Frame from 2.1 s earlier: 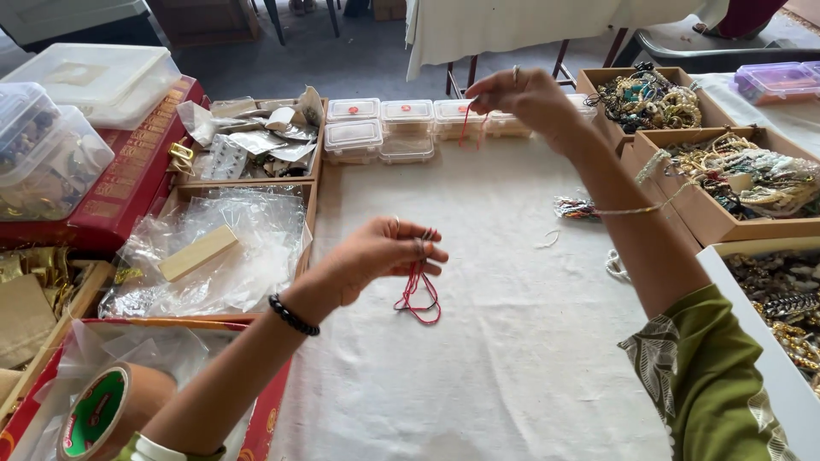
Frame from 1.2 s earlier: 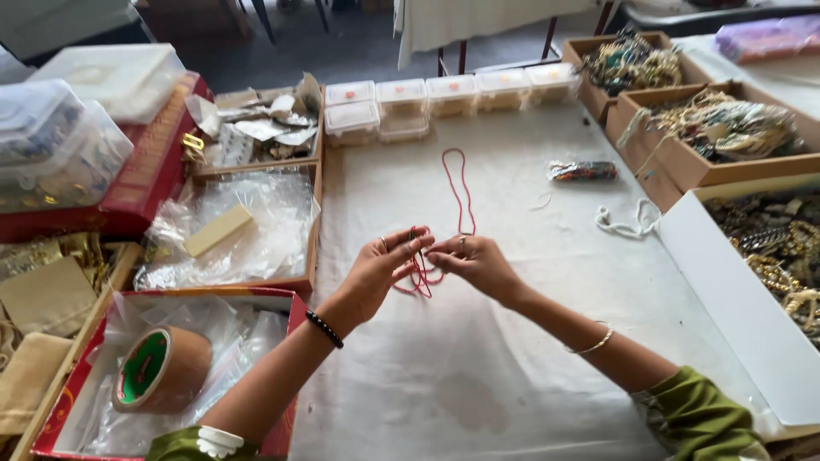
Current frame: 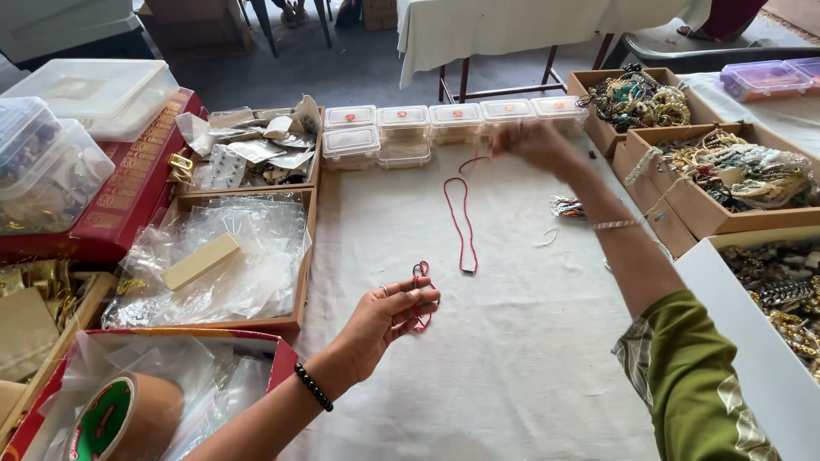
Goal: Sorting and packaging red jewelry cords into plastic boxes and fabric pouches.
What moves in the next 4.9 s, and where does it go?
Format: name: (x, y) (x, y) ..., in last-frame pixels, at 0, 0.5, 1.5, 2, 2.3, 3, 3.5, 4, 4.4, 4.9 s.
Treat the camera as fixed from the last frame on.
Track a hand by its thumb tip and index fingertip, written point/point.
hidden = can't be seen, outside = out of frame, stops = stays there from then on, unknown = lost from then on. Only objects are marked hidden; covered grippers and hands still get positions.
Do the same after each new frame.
red cord necklace with dark clasp: (477, 160) (486, 211) (483, 227) stops
narrow red and black cord necklace: (422, 305) (427, 298) (433, 288) (458, 161) (426, 161) (415, 226) (416, 229) (421, 231) (437, 231) (436, 229)
red and black cord necklace: (422, 288) (422, 286) (418, 286) (391, 300) (388, 297) (400, 279) (400, 279) (400, 279) (400, 279) (415, 265)
left hand: (417, 290)/(427, 282) (425, 286)/(435, 279) (421, 273)/(436, 267) (349, 258)/(358, 248) (356, 265)/(363, 253) (389, 270)/(387, 260) (431, 299)/(419, 292) (426, 301)/(412, 262) (452, 302)/(439, 265) (417, 226)/(427, 213)
right hand: (498, 151)/(493, 150) (511, 250)/(507, 246) (438, 280)/(432, 279) (450, 126)/(447, 139) (419, 160)/(416, 162) (461, 211)/(425, 209) (452, 193)/(413, 198) (452, 177)/(428, 189) (452, 175)/(429, 188) (413, 188)/(394, 202)

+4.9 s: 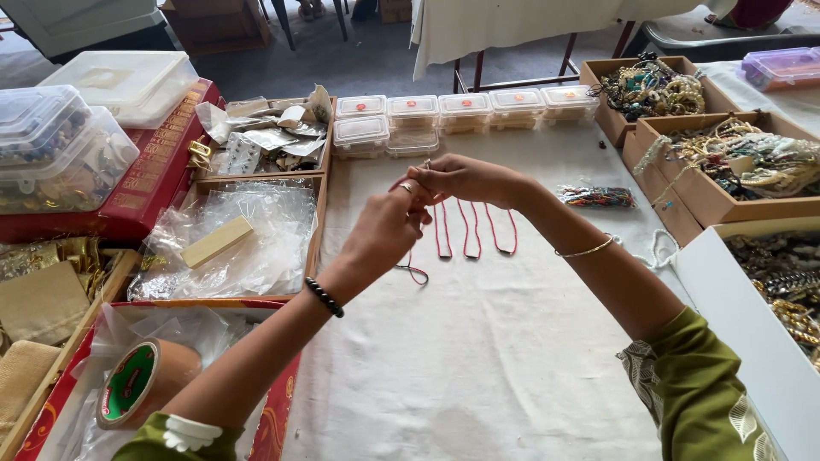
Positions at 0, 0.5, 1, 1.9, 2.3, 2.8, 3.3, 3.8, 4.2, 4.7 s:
red cord necklace with dark clasp: (502, 228) (502, 228) (502, 228) (502, 228) (502, 228) (502, 228) (507, 208) (550, 264) (530, 301) (509, 276)
red and black cord necklace: (413, 250) (425, 257) (415, 154) (391, 227) (392, 151) (408, 195) (414, 205) stops
left hand: (420, 214)/(430, 201) (405, 220)/(399, 195) (370, 261)/(362, 231) (381, 271)/(391, 245) (381, 271)/(389, 245) (383, 266)/(391, 247) (391, 246)/(398, 237) (521, 237)/(523, 244) (443, 259)/(470, 243) (433, 265)/(467, 240)
right hand: (416, 176)/(398, 191) (421, 198)/(411, 196) (401, 117)/(394, 113) (384, 160)/(370, 156) (390, 142)/(384, 140) (412, 246)/(397, 245) (522, 247)/(516, 239) (568, 200)/(558, 205) (525, 265)/(521, 260) (519, 279)/(513, 255)

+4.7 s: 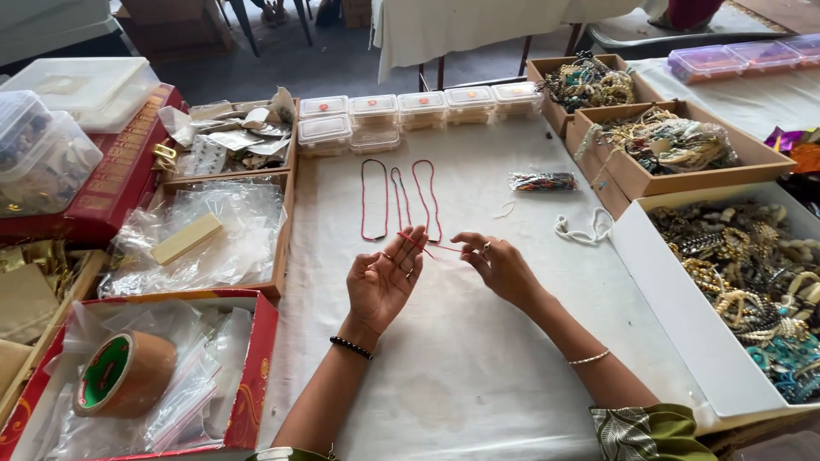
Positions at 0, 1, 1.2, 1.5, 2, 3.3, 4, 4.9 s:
red cord necklace with dark clasp: (433, 248) (449, 270) (447, 278) (430, 273) (424, 280) (430, 283) (416, 305) (424, 305)
small clear zip bag: hidden hidden hidden hidden hidden (148, 407) (348, 291) (411, 298)
left hand: (379, 249)/(411, 225) (424, 264)/(440, 248) (443, 276)/(451, 261) (445, 287)/(451, 270) (426, 270)/(425, 255) (151, 395)/(134, 389) (355, 285)/(347, 279) (412, 291)/(401, 292)
right hand: (461, 258)/(455, 237) (442, 273)/(436, 250) (445, 273)/(442, 255) (446, 272)/(435, 256) (443, 269)/(436, 260) (445, 264)/(438, 252) (426, 283)/(417, 277) (415, 297)/(415, 291)

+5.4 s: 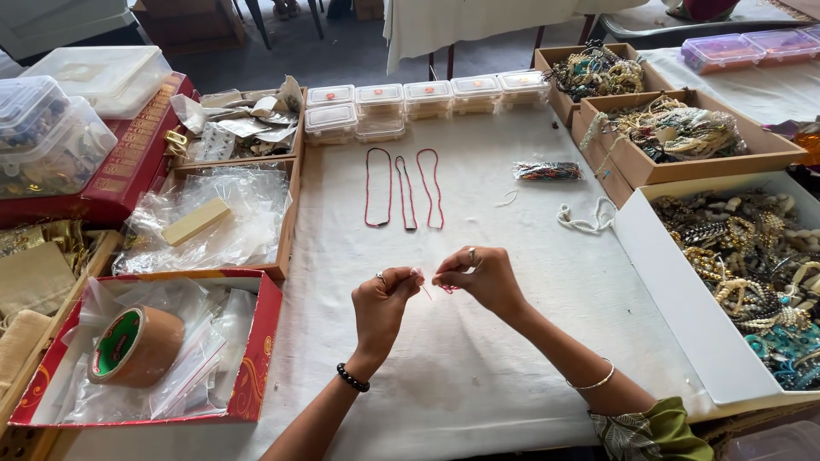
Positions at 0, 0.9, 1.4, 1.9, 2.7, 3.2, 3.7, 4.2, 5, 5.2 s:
red cord necklace with dark clasp: (448, 284) (458, 276) (449, 296) (462, 288) (457, 303) (466, 299) (465, 282) (458, 286) (477, 268) (482, 258)
small clear zip bag: (422, 284) (430, 277) (446, 280) (465, 278) (450, 298) (445, 298) (427, 285) stops
left hand: (418, 277)/(419, 270) (424, 280)/(420, 273) (436, 279)/(409, 249) (433, 292)/(396, 230) (454, 336)/(456, 269) (449, 322)/(443, 271) (441, 308)/(426, 253) stops
right hand: (437, 278)/(439, 271) (443, 272)/(445, 265) (441, 280)/(445, 275) (464, 268)/(462, 268) (455, 298)/(451, 299) (457, 290)/(452, 287) (467, 292)/(458, 277) (472, 295)/(466, 285) (481, 241)/(473, 235) (487, 237)/(478, 233)

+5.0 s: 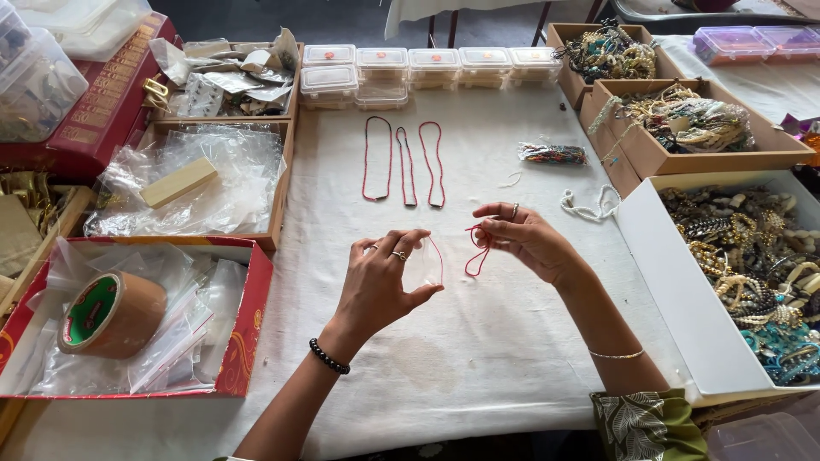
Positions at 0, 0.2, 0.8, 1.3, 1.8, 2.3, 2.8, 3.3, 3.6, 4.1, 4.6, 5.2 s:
red cord necklace with dark clasp: (479, 250) (486, 240) (505, 211) (504, 198) (515, 235) (511, 232) (509, 225) (499, 226) (456, 240) (460, 248) (463, 238) (452, 250)
small clear zip bag: (427, 262) (426, 263) (424, 260) (418, 254) (417, 254) (418, 257) (420, 256) (425, 263) (433, 276) (429, 279) (426, 277) (415, 270)
left hand: (442, 289)/(427, 233) (442, 290)/(426, 232) (436, 283)/(423, 229) (434, 274)/(415, 222) (432, 269)/(416, 221) (432, 272)/(415, 225) (436, 272)/(415, 225) (440, 278)/(422, 235) (441, 292)/(447, 264) (434, 274)/(447, 263) (422, 266)/(439, 256) (402, 240)/(439, 235)
right hand: (487, 222)/(477, 214) (493, 218)/(484, 213) (529, 154)/(513, 142) (520, 228)/(503, 225) (532, 293)/(527, 292) (516, 243)/(515, 237) (508, 208)/(504, 199) (498, 213)/(506, 208) (465, 241)/(456, 234) (465, 224)/(453, 216) (465, 218)/(457, 206) (451, 248)/(430, 224)

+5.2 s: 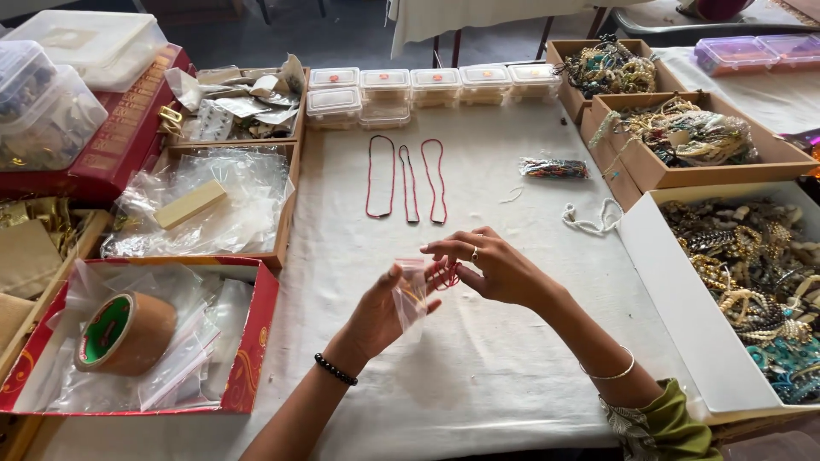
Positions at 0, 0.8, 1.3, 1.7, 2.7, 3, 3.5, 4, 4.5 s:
red cord necklace with dark clasp: (446, 273) (447, 288) (442, 288) (431, 274) (444, 276) (441, 275) (451, 266) (438, 280) (429, 292)
small clear zip bag: (410, 293) (415, 311) (412, 305) (400, 303) (401, 312) (415, 300) (426, 283) (431, 291) (428, 296)
left hand: (396, 265)/(435, 258) (415, 290)/(436, 277) (414, 292)/(427, 276) (396, 277)/(409, 268) (401, 294)/(414, 273) (423, 297)/(428, 275) (446, 309)/(431, 260) (448, 303)/(431, 264) (449, 300)/(429, 261)
right hand: (445, 271)/(424, 249) (466, 275)/(437, 236) (448, 287)/(430, 266) (457, 261)/(437, 250) (462, 264)/(445, 257) (459, 271)/(448, 261) (471, 255)/(459, 245) (448, 280)/(439, 263) (439, 285)/(438, 258)

